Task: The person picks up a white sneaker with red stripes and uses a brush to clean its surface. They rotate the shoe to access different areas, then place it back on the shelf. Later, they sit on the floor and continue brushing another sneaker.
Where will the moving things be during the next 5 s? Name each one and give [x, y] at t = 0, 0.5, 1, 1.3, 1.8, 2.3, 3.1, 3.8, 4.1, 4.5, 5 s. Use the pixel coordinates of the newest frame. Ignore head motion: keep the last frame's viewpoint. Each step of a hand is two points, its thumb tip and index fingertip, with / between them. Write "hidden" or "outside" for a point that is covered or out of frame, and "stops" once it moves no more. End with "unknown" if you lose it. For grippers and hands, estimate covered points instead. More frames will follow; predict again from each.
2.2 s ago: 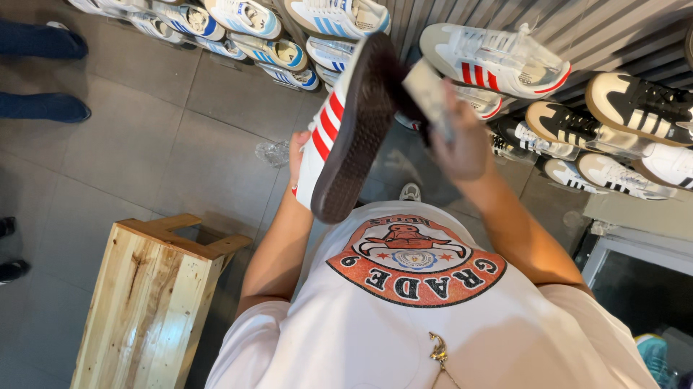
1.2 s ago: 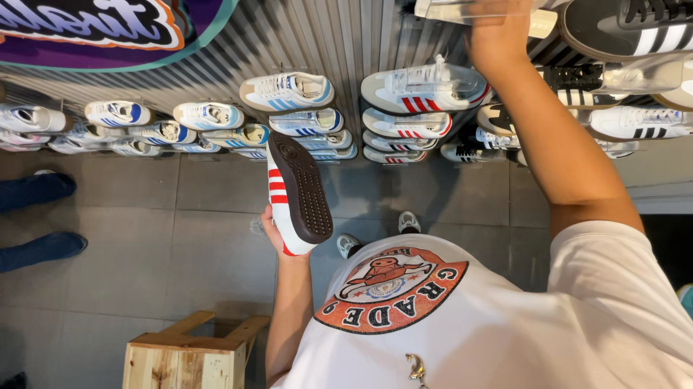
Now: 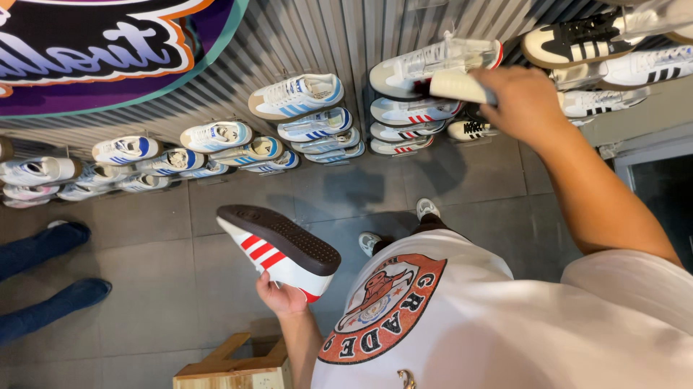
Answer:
hand brush with dark bristles: [455, 86] [441, 94] [445, 166] [523, 162] [548, 155] [549, 137] [571, 57] [542, 45] [562, 42] [564, 36] [534, 125]
white sneaker with red stripes: [279, 251] [260, 261] [355, 175] [485, 121] [584, 103] [527, 107] [511, 27] [482, 8] [483, 2] outside [486, 11]
left hand: [267, 278]/[268, 252] [243, 277]/[252, 254] [344, 203]/[315, 173] [434, 186]/[407, 127] [534, 149]/[499, 115] [475, 126]/[464, 125] [463, 73]/[458, 91] [430, 61]/[418, 82] [420, 58]/[410, 66] [414, 51]/[409, 57] [407, 84]/[383, 101]
right hand: [488, 111]/[476, 76] [457, 131]/[458, 97] [453, 187]/[456, 159] [521, 179]/[525, 153] [550, 177]/[546, 150] [554, 144]/[546, 128] [578, 72]/[565, 41] [543, 56]/[542, 30] [562, 52]/[559, 25] [567, 47]/[560, 23] [537, 129]/[532, 120]

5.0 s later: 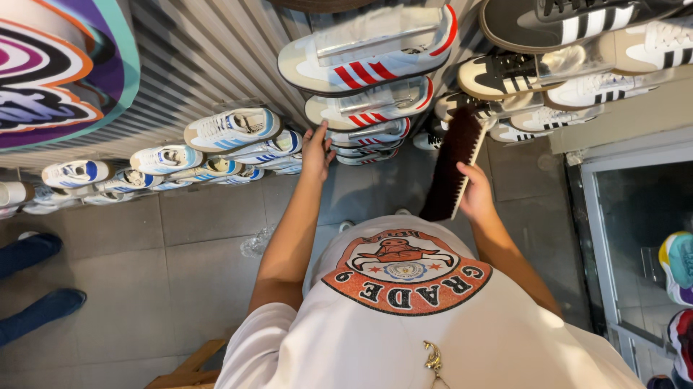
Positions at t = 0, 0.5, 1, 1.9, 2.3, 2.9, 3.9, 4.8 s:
hand brush with dark bristles: [455, 164] [472, 188] [485, 192] [480, 173] [411, 198] [273, 249] [341, 242] [344, 244]
white sneaker with red stripes: [368, 106] [374, 110] [388, 116] [383, 196] [289, 234] [225, 257] [185, 290] [308, 271]
left hand: [327, 123]/[313, 134] [327, 116]/[334, 130] [342, 133]/[340, 142] [333, 214]/[329, 200] [284, 251]/[247, 215] [271, 269]/[222, 233] [248, 282]/[187, 257] [303, 273]/[252, 250]
right hand: [457, 169]/[453, 159] [471, 198]/[469, 191] [486, 201]/[484, 187] [490, 169]/[461, 172] [413, 198]/[400, 195] [299, 275]/[294, 237] [358, 264]/[349, 234] [376, 266]/[364, 237]

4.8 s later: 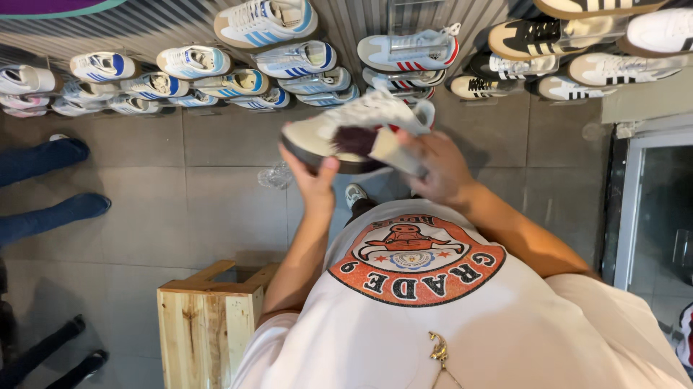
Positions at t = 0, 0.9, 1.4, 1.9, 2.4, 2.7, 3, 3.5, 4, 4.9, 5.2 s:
hand brush with dark bristles: [379, 147] [396, 134] [397, 180] [393, 155] [415, 117] [396, 132] [409, 161] [389, 111] [429, 163] [439, 122] [443, 139]
white sneaker with red stripes: [352, 130] [353, 160] [361, 156] [342, 174] [321, 157] [341, 147] [336, 149] [342, 143] [306, 139] [302, 124] [321, 137]
left hand: [336, 161]/[284, 132] [371, 200]/[326, 161] [371, 212]/[350, 172] [344, 207]/[305, 150] [261, 161]/[257, 127] [282, 121]/[286, 106] [284, 118]/[282, 104] [303, 117]/[293, 89] [254, 125]/[242, 104] [219, 126]/[249, 106] [241, 142]/[268, 121]
right hand: [408, 178]/[403, 139] [424, 168]/[415, 136] [429, 199]/[410, 160] [418, 186]/[399, 139] [425, 144]/[426, 75] [399, 147]/[400, 88] [418, 176]/[409, 126] [401, 137]/[408, 79] [444, 178]/[430, 138] [432, 141]/[449, 95] [441, 152]/[437, 111]

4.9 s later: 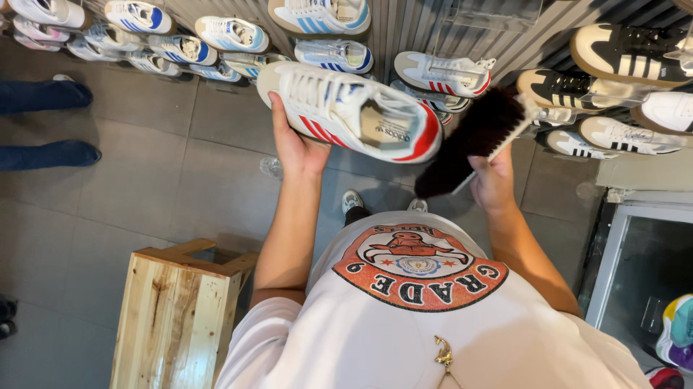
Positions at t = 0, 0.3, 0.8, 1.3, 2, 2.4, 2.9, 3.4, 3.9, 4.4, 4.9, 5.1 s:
hand brush with dark bristles: [476, 140] [477, 157] [447, 158] [445, 145] [395, 158] [410, 148] [435, 149] [410, 149] [402, 167] [399, 145] [371, 162] [375, 151]
white sneaker with red stripes: [349, 111] [364, 128] [352, 133] [327, 134] [319, 132] [310, 134] [303, 130] [321, 128] [285, 117] [307, 109] [297, 112] [289, 113]
left hand: [272, 93]/[301, 83] [289, 114]/[316, 101] [292, 126]/[320, 120] [268, 135]/[297, 127] [291, 134]/[277, 137] [317, 143]/[267, 143] [310, 144]/[256, 143] [330, 143]/[275, 132] [280, 132]/[241, 136] [254, 104]/[278, 100] [246, 110]/[273, 112] [238, 112]/[266, 115]
right hand: [465, 157]/[492, 117] [472, 169]/[478, 129] [454, 185]/[474, 143] [454, 169]/[468, 135] [426, 187]/[408, 172] [434, 182]/[420, 156] [458, 179]/[437, 152] [434, 183]/[419, 155] [426, 189]/[401, 167] [408, 170]/[410, 142] [382, 182]/[394, 150] [382, 175]/[389, 145]

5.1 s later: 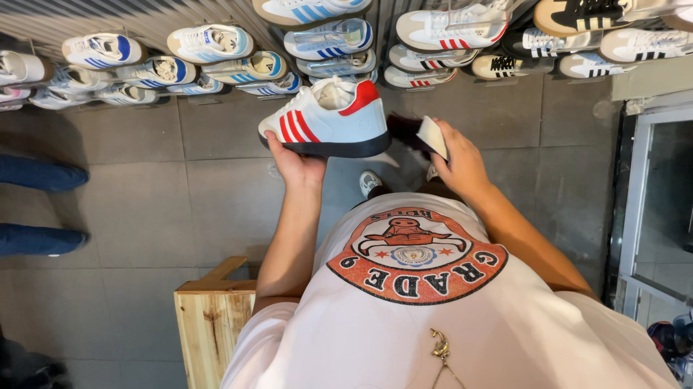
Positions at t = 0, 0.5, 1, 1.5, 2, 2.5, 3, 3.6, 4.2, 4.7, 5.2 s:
hand brush with dark bristles: [420, 135] [470, 137] [499, 108] [556, 69] [583, 50] [607, 25] outside [570, 71] [575, 91] [555, 85] [517, 82]
white sneaker with red stripes: [325, 120] [352, 127] [396, 112] [450, 103] [464, 86] [481, 24] outside outside stops
white sneaker with red stripes: [452, 27] [452, 27] [452, 27] [452, 27] [452, 27] [452, 27] [452, 27] [452, 27] [456, 30] [454, 94] [416, 99]
left hand: [269, 134]/[297, 128] [296, 128]/[323, 127] [350, 122]/[370, 124] [404, 131]/[409, 133] [419, 112]/[422, 115] [445, 21]/[443, 38] outside [437, 19]/[418, 44] outside/[425, 29] [441, 72]/[416, 96] [369, 108]/[380, 108]
right hand: [433, 159]/[435, 125] [462, 142]/[475, 115] [502, 100]/[482, 103] [560, 58]/[532, 60] [589, 47]/[560, 53] [619, 18]/[594, 13] outside [566, 76]/[561, 56] [572, 95]/[574, 72] [553, 89]/[555, 74] [531, 76]/[509, 76]

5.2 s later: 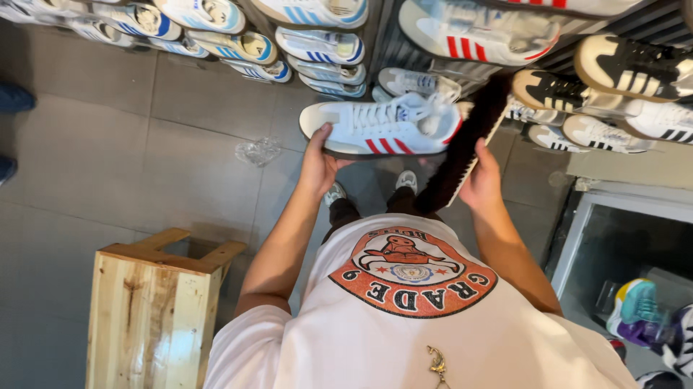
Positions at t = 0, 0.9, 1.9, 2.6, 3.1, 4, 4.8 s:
hand brush with dark bristles: [468, 143] [325, 176] [436, 178] [419, 174] [431, 180] [453, 142] [450, 159]
white sneaker with red stripes: [381, 128] [321, 139] [379, 151] [386, 158] [389, 160] [419, 170] [410, 159]
left hand: [328, 128]/[341, 130] [320, 207]/[251, 135] [409, 205]/[362, 135] [414, 212]/[369, 131] [416, 214]/[372, 137] [440, 229]/[412, 152] [434, 213]/[406, 138]
right hand: [480, 141]/[462, 135] [339, 214]/[359, 178] [439, 217]/[463, 187] [438, 204]/[451, 183] [440, 211]/[469, 171] [450, 171]/[481, 128] [445, 179]/[477, 140]

